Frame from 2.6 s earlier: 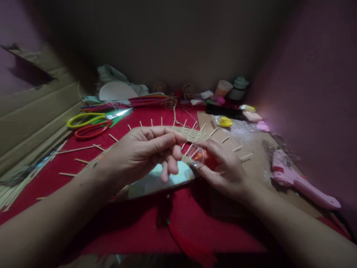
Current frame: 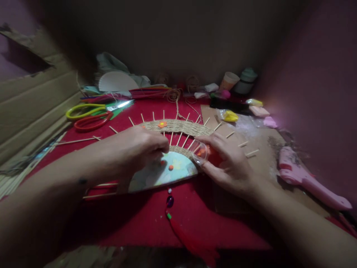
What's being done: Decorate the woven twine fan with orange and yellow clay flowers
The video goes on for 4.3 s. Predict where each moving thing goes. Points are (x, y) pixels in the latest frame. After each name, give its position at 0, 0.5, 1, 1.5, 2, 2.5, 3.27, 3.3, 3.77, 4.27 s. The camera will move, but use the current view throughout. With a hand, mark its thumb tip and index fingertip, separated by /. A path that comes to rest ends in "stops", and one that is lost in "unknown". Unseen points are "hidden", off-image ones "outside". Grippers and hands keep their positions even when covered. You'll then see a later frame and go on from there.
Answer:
small orange clay ball: hidden hidden hidden (186, 137) (182, 135) hidden hidden hidden hidden (164, 116)
left hand: (165, 151)/(165, 156) (192, 158)/(197, 157) (194, 163)/(198, 161) (185, 140)/(184, 145) (182, 139)/(184, 133) (182, 132)/(187, 136) (182, 131)/(189, 132) (183, 133)/(190, 134) (174, 125)/(183, 126) (168, 116)/(174, 120)
right hand: (201, 156)/(195, 143) (196, 160)/(189, 144) (194, 163)/(186, 145) (199, 152)/(195, 137) stops

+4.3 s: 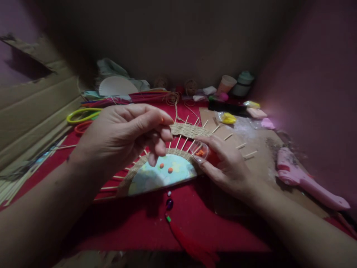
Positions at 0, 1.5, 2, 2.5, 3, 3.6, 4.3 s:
orange clay in clear plastic bag: (204, 153) (203, 154) (204, 154) (203, 155) (197, 161) (195, 162) (200, 156)
small orange clay ball: hidden hidden hidden hidden hidden (192, 165) (174, 140)
right hand: (200, 156)/(195, 141) (199, 156)/(194, 143) (199, 157)/(193, 143) (197, 159)/(192, 143) (193, 165)/(186, 149) (195, 166)/(185, 153) (198, 159)/(191, 146)

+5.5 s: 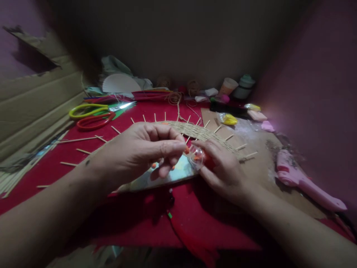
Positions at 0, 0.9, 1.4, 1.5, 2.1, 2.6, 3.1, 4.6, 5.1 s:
small orange clay ball: (186, 150) (179, 138) (174, 131) (174, 133) (172, 131) hidden hidden hidden hidden
left hand: (187, 149)/(182, 155) (182, 139)/(173, 140) (176, 130)/(181, 132) (176, 129)/(178, 134) (177, 129)/(181, 137) (174, 131)/(183, 131) (173, 130)/(168, 135) (167, 163)/(170, 167) unknown

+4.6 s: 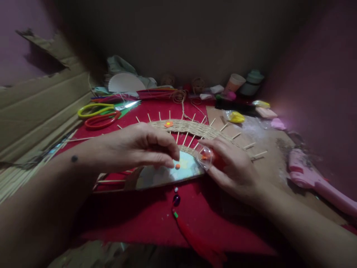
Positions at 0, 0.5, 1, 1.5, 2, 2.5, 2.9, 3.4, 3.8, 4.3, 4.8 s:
orange clay in clear plastic bag: (209, 157) (209, 158) (209, 158) (209, 159) (208, 159) (211, 153) (212, 156) (211, 157) (211, 158) (210, 157) (234, 131)
small orange clay ball: hidden hidden hidden hidden hidden (195, 152) (195, 149) (191, 146) (187, 143) (183, 140) hidden
right hand: (208, 159)/(199, 145) (207, 160)/(200, 146) (208, 160)/(199, 146) (204, 163)/(197, 146) (205, 163)/(196, 145) (206, 156)/(200, 141) (207, 156)/(199, 142) (206, 157)/(199, 144) (206, 158)/(198, 144) (206, 157)/(198, 144) (228, 132)/(225, 122)

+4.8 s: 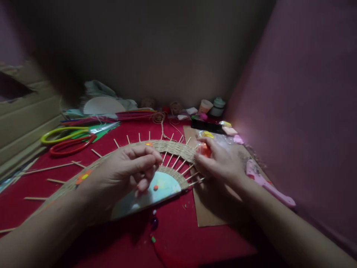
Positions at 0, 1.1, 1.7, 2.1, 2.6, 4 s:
orange clay in clear plastic bag: (204, 150) (225, 139) stops
small orange clay ball: hidden hidden hidden (173, 136) (177, 138) (164, 142)
left hand: (158, 160)/(158, 163) (162, 154)/(167, 147) (173, 138)/(179, 138) (157, 135)/(161, 135) (164, 140)/(167, 139) (161, 137)/(166, 138)
right hand: (198, 152)/(196, 143) (161, 161)/(151, 153) (173, 141)/(166, 138) (179, 139)/(174, 139) (179, 141)/(177, 140) (167, 144)/(164, 143)

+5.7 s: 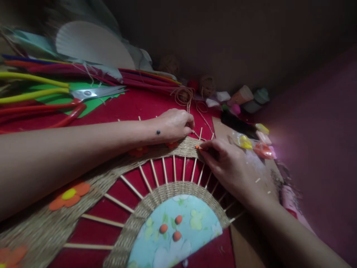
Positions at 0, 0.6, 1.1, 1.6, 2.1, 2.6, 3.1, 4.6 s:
small orange clay ball: (178, 220) (178, 220) (178, 220) (178, 220) (177, 213) (214, 153) (202, 149) (204, 152)
right hand: (204, 151)/(201, 150) (204, 152)/(200, 156) (205, 152)/(202, 154) (214, 155)/(210, 155) (186, 224)/(174, 215) (216, 158)/(211, 158) (208, 151)/(202, 151) (212, 175)/(204, 178)

